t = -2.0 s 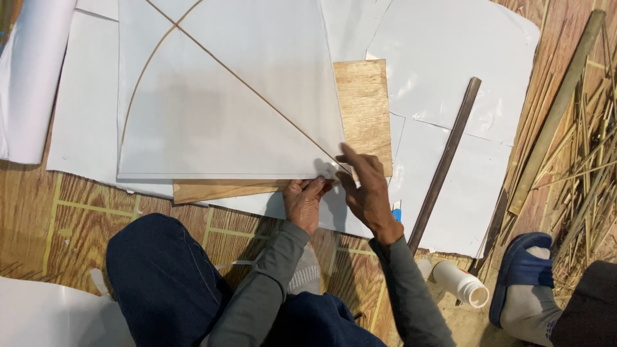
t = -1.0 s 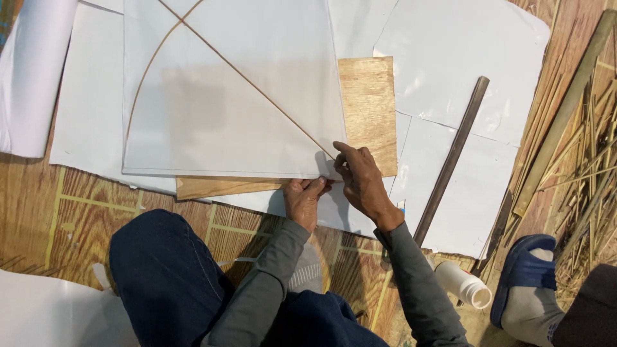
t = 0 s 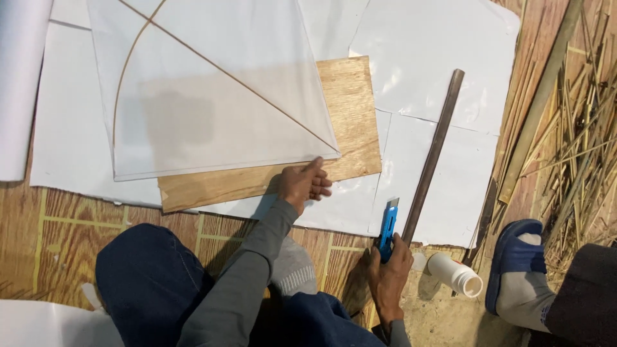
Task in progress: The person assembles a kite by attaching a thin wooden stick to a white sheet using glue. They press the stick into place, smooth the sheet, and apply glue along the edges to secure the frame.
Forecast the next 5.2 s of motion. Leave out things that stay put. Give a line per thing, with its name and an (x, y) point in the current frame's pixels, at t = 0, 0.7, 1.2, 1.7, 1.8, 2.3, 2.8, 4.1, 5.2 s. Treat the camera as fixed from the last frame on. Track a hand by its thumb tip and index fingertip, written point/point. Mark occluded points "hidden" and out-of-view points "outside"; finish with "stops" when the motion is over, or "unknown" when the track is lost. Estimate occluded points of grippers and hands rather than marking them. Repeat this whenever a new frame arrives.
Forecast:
blue utility knife: (388, 229) (381, 205) (353, 172) (345, 171) (345, 173) (334, 189) (347, 190) (377, 210) (377, 210)
left hand: (322, 164)/(325, 174) (341, 148)/(330, 143) (339, 142)/(332, 142) (340, 147)/(333, 143) (341, 148)/(333, 143) (341, 145)/(334, 142) (322, 163)/(327, 143) (323, 158)/(321, 152) (319, 145)/(311, 152)
right hand: (375, 250)/(396, 235) (365, 223)/(386, 202) (341, 190)/(348, 176) (333, 192)/(338, 180) (330, 191)/(336, 179) (317, 207)/(326, 194) (345, 212)/(362, 188) (341, 156)/(345, 132) (339, 147)/(350, 121)

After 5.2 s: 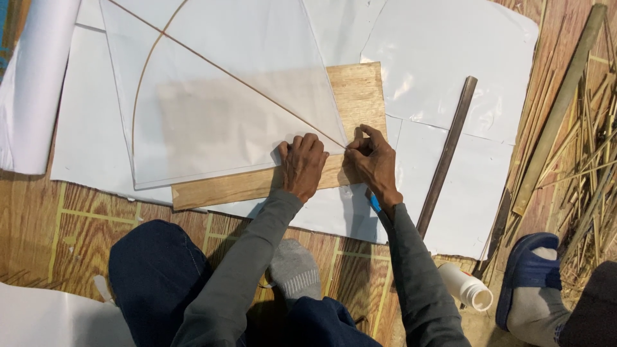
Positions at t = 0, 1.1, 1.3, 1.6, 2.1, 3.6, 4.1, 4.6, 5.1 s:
white kite with bamboo frame: (226, 73) (226, 74) (224, 73) (224, 74) (224, 75) (236, 79) (235, 79) (251, 68) (250, 64)
left hand: (327, 150)/(319, 157) (306, 161)/(301, 161) (297, 160)/(290, 164) (294, 158)/(285, 164) (287, 159)/(281, 164) (280, 162)/(273, 171) (277, 160)/(271, 168) (301, 146)/(292, 152) (273, 158)/(267, 169)
right hand: (348, 153)/(360, 126) (324, 181)/(333, 154) (323, 181)/(335, 153) (323, 180)/(339, 151) (319, 181)/(337, 151) (317, 174)/(327, 146) (278, 191)/(283, 160) (313, 168)/(323, 134) (306, 168)/(313, 137)

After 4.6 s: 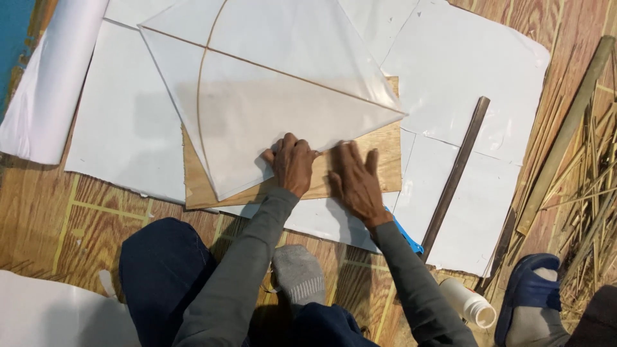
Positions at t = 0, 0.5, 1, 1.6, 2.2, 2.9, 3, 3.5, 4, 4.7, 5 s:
white kite with bamboo frame: (272, 71) (273, 68) (272, 69) (284, 62) (285, 61) (285, 61) (284, 60) (286, 62) (288, 61) stops
left hand: (314, 151)/(305, 157) (288, 162)/(281, 172) (282, 162)/(275, 169) (299, 157)/(291, 164) (273, 170)/(267, 178) (268, 169)/(262, 179) (268, 170)/(262, 178) (253, 186)/(248, 186) (255, 188)/(248, 188) (255, 196)/(251, 186) (255, 195)/(252, 190)
right hand: (327, 174)/(339, 141) (320, 174)/(329, 143) (287, 187)/(292, 154) (312, 174)/(322, 140) (305, 181)/(309, 150) (308, 173)/(316, 141) (324, 166)/(337, 134) (323, 167)/(337, 135) (289, 183)/(276, 158) (280, 178)/(266, 158) (281, 178)/(269, 159)

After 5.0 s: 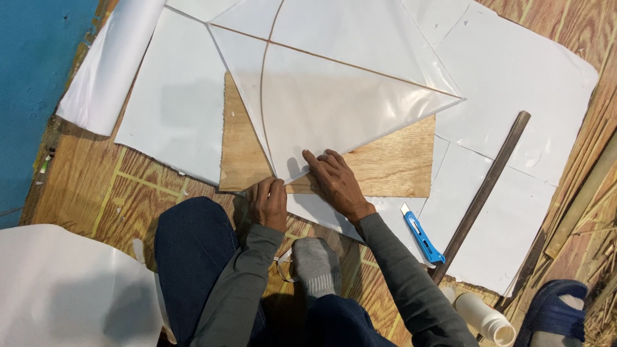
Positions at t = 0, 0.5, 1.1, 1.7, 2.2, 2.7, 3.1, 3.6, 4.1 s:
white kite with bamboo frame: (336, 61) (336, 62) (335, 61) (335, 61) (334, 61) (334, 61) (335, 61) (333, 61) (319, 68)
left hand: (284, 186)/(282, 181) (290, 183)/(282, 182) (279, 180)/(277, 179) (283, 180)/(278, 180) (278, 180)/(278, 179) (282, 179)/(278, 179) (281, 176)/(276, 177) (281, 176)/(274, 179) (246, 171)/(240, 175)
right hand: (313, 172)/(305, 152) (317, 167)/(309, 143) (316, 168)/(311, 140) (315, 167)/(313, 137) (288, 206)/(285, 180) (297, 199)/(297, 169) (297, 201)/(296, 170) (315, 193)/(316, 163) (313, 190)/(313, 160)

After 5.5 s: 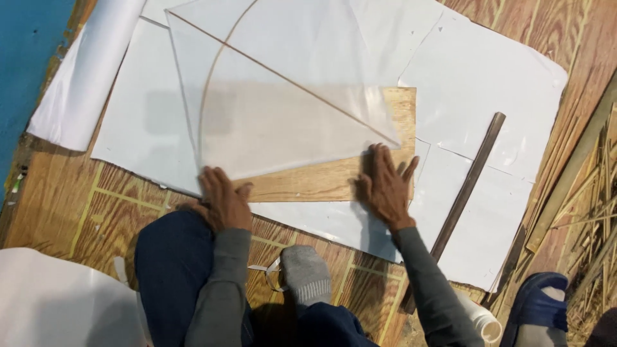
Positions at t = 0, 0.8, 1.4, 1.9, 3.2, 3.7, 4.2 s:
white kite with bamboo frame: (282, 78) (270, 76) (269, 74) (273, 78) (280, 100) (286, 103) (288, 104)
left hand: (250, 184)/(217, 167) (342, 200)/(336, 167) (317, 195)/(297, 162) (308, 182)/(299, 156) (334, 195)/(338, 196) (340, 200)/(342, 201) (342, 200)/(343, 202)
right hand: (360, 175)/(376, 145) (362, 186)/(380, 160) (357, 185)/(380, 160) (384, 177)/(409, 153) (396, 191)/(393, 172) (396, 198)/(398, 179) (400, 202)/(406, 183)

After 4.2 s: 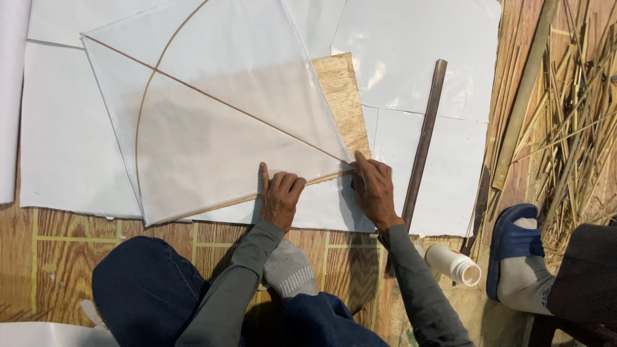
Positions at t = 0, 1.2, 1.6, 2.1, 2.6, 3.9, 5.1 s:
left hand: (302, 185)/(301, 187) (301, 187)/(302, 187) (304, 188)/(302, 188) (303, 189)/(303, 184) (303, 186)/(303, 183) (307, 195)/(311, 181) (273, 193)/(276, 188)
right hand: (358, 174)/(358, 153) (351, 179)/(347, 161) (353, 175)/(346, 158) (357, 179)/(361, 161) (356, 174)/(354, 157) (354, 188)/(356, 169) (353, 189)/(356, 170)

